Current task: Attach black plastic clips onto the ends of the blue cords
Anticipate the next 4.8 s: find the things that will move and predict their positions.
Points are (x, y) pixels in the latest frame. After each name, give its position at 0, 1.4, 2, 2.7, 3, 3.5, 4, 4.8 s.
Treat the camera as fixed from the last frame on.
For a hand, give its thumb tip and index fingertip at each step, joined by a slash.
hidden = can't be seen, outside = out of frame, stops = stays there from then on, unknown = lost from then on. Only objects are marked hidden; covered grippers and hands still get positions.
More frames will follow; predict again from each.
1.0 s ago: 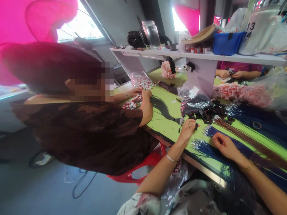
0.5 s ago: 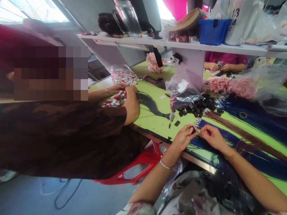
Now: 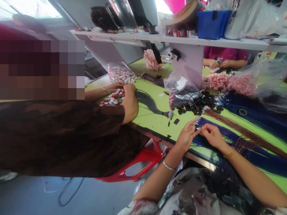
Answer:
black plastic clip: (196, 129) (197, 136) (198, 131) (198, 130) (198, 131) (199, 133) (200, 132) (202, 131)
blue cord: (216, 149) (216, 154) (219, 150) (217, 152) (218, 153) (219, 155) (220, 155) (222, 150)
blue cord: hidden hidden (228, 137) (222, 148) (223, 150) (223, 152) (224, 154) (226, 149)
left hand: (197, 126)/(196, 124) (198, 132)/(196, 132) (198, 129)/(197, 128) (197, 127)/(198, 126) (198, 128)/(199, 127) (200, 129)/(199, 130) (201, 129)/(199, 130) (202, 128)/(202, 127)
right hand: (202, 130)/(203, 133) (200, 136)/(201, 140) (212, 122)/(212, 124) (203, 131)/(204, 132) (204, 132)/(204, 134) (203, 134)/(202, 135) (203, 134)/(203, 136) (209, 113)/(209, 114)

